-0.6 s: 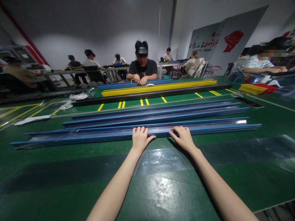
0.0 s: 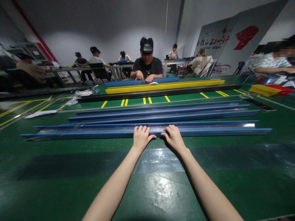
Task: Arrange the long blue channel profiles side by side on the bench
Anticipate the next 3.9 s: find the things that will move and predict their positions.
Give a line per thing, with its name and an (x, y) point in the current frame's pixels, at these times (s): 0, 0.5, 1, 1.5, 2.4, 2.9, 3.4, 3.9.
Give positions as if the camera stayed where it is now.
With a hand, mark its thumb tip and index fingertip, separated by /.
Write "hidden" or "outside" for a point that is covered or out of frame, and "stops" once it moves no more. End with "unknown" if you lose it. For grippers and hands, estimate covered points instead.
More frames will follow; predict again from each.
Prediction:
long blue channel profile: (148, 131) (156, 130) stops
right hand: (162, 133)/(164, 134) (168, 131)/(169, 133) (170, 132)/(172, 133) (170, 132)/(172, 133) (170, 132)/(172, 133) (170, 133)/(172, 133) (170, 133)/(171, 133) (170, 132)/(170, 129)

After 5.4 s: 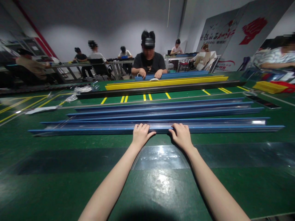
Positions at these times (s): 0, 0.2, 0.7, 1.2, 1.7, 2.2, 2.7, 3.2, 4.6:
long blue channel profile: (155, 127) (156, 127) (155, 127) (155, 127) (155, 127) (155, 127) (154, 127) (152, 127) (167, 127)
right hand: (170, 129)/(171, 129) (170, 129)/(171, 130) (170, 130)/(171, 130) (170, 130)/(171, 130) (170, 130)/(171, 130) (170, 130)/(171, 130) (170, 130)/(171, 130) (165, 130)/(165, 130) (168, 129)/(164, 129)

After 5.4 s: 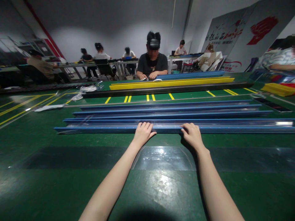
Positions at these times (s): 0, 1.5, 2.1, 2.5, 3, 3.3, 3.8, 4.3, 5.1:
long blue channel profile: (178, 127) (177, 127) (172, 127) (172, 127) (170, 127) (171, 128) (169, 127) (173, 128) (174, 128)
left hand: (156, 133)/(153, 125) (157, 133)/(152, 129) (154, 132)/(152, 128) (151, 132)/(148, 127) (152, 131)/(146, 128) (151, 131)/(146, 128) (151, 131)/(147, 127) (152, 132)/(149, 125) (153, 133)/(149, 128)
right hand: (182, 129)/(180, 129) (178, 127)/(179, 129) (174, 128)/(175, 128) (166, 130)/(170, 129) (166, 130)/(170, 129) (166, 130)/(170, 130) (168, 129)/(171, 131) (172, 130)/(175, 132) (175, 130)/(174, 128)

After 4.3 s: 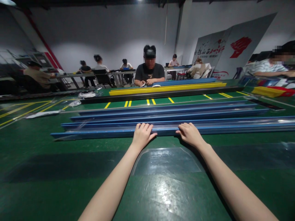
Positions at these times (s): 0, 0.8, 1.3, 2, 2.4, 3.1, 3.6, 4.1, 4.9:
right hand: (176, 131)/(180, 133) (180, 130)/(178, 129) (174, 132)/(174, 131) (174, 131)/(174, 130) stops

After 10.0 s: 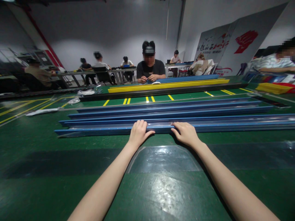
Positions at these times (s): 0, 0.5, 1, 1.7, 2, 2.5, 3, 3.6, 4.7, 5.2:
long blue channel profile: (178, 126) (179, 126) (179, 126) (179, 126) (183, 127) (198, 126) stops
right hand: (172, 129)/(171, 126) (166, 130)/(167, 128) (161, 130)/(163, 129) (162, 129)/(163, 128) (166, 129)/(167, 130) (182, 127)/(183, 128) (185, 128)/(186, 128) (169, 130)/(171, 129) stops

